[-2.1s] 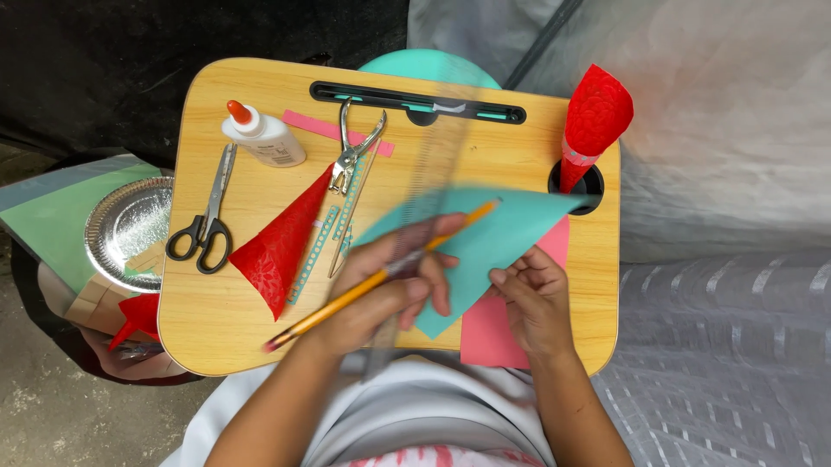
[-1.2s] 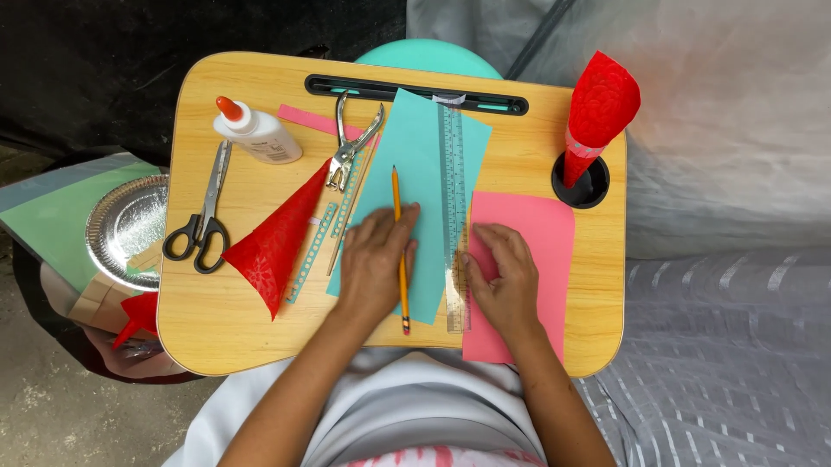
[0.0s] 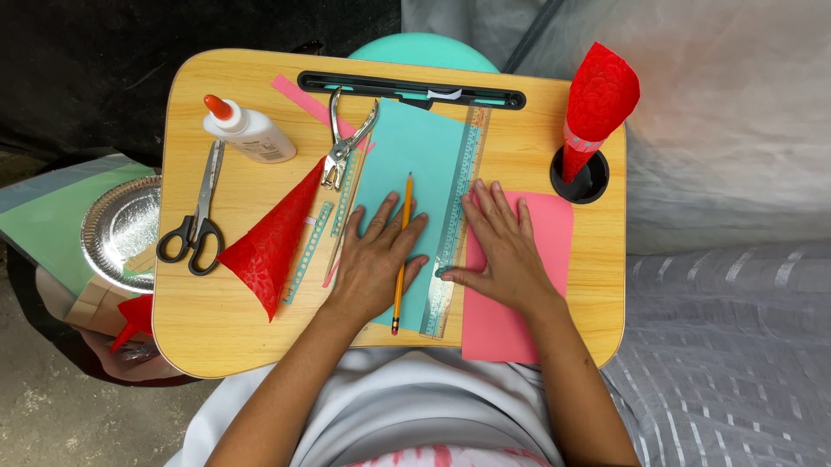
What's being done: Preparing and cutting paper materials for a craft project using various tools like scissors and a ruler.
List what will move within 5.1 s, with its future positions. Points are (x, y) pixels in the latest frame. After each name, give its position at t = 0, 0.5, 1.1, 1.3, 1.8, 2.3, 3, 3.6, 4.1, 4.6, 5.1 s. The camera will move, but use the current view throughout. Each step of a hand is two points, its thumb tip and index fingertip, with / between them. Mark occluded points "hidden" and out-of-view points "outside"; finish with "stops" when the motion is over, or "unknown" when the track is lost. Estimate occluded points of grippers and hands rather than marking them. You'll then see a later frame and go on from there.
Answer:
yellow pencil: (403, 253) (407, 233) (406, 234) (406, 234) (406, 234) (407, 234) (407, 233) (407, 233) (407, 232) (407, 233) (416, 245)
left hand: (426, 254)/(425, 218) (433, 237)/(428, 199) stops
right hand: (437, 277)/(462, 198) (436, 265)/(460, 183) (435, 263)/(461, 185) (435, 266)/(461, 188) (438, 258)/(466, 179) (438, 261)/(463, 177) (438, 259)/(462, 176) (440, 270)/(462, 175) stops

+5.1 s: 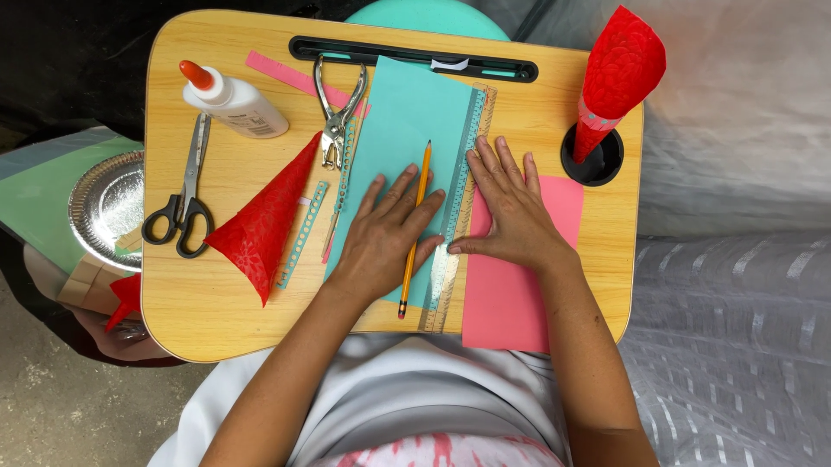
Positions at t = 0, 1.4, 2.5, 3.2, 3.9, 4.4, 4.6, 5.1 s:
yellow pencil: (415, 230) (417, 269) (416, 267) (417, 269) (432, 169) (440, 146) stops
left hand: (442, 238)/(444, 198) (437, 274)/(453, 237) (436, 274)/(453, 236) (437, 274)/(454, 236) (453, 149)/(468, 123) (462, 123)/(465, 110) stops

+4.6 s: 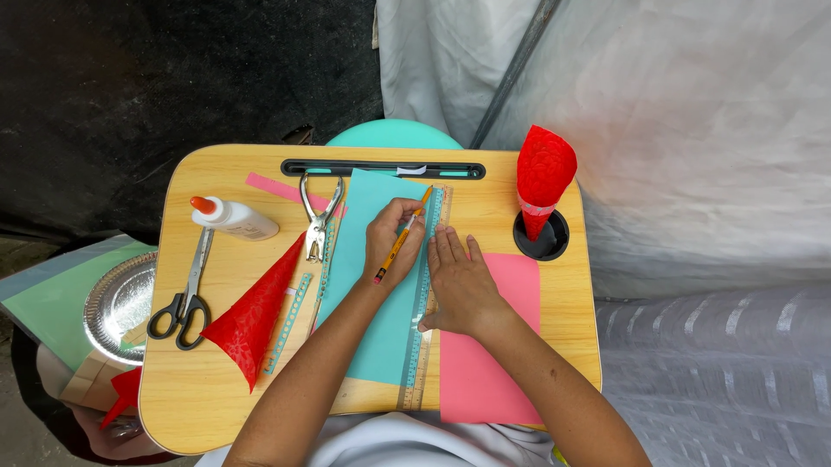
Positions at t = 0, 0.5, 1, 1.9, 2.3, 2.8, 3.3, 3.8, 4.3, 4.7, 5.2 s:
yellow pencil: (404, 235) (406, 236) (404, 235) (383, 357) (378, 380) (360, 433) outside (304, 463) (369, 394) (305, 334) (298, 325)
clear plastic ruler: (427, 294) (427, 294) (427, 294) (427, 294) (427, 294) (427, 294) (427, 294) (430, 287) (437, 308) (413, 341) (413, 341)
left hand: (421, 216)/(423, 206) (421, 217)/(423, 209) (418, 219)/(422, 212) (400, 327)/(405, 323) (395, 350)/(401, 347) (386, 396)/(386, 399) (371, 423)/(369, 428) (348, 401)/(344, 413) (367, 411)/(346, 406) (303, 357)/(293, 334) (297, 355)/(286, 327)
right hand: (419, 330)/(431, 244) (419, 329)/(430, 244) (418, 330)/(429, 244) (421, 333)/(431, 247) (420, 333)/(432, 248) (418, 332)/(430, 245) (416, 331)/(431, 238) (430, 329)/(440, 238) (436, 277)/(453, 240) (395, 230)/(414, 179) (408, 227)/(420, 199)

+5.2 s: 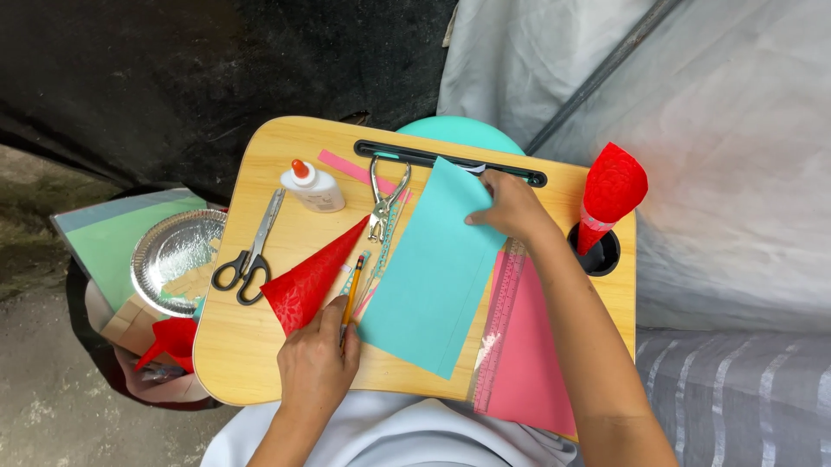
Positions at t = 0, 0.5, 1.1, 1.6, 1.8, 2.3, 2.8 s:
turquoise paper sheet: (435, 269) (556, 238) (461, 156) (466, 233) (460, 233) (454, 242) (450, 247)
yellow pencil: (351, 301) (395, 276) (385, 301) (377, 322) stops
left hand: (349, 328)/(341, 300) (388, 304)/(390, 280) (455, 265)/(441, 226) (373, 266)/(368, 243) (259, 254)/(251, 240) (254, 278)/(231, 257) (244, 287)/(208, 260)
right hand: (469, 224)/(484, 198) (637, 210)/(642, 204) (514, 279)/(536, 241) (487, 262)/(485, 242) (483, 254)/(483, 233) (480, 255)/(484, 228) (469, 260)/(483, 224)

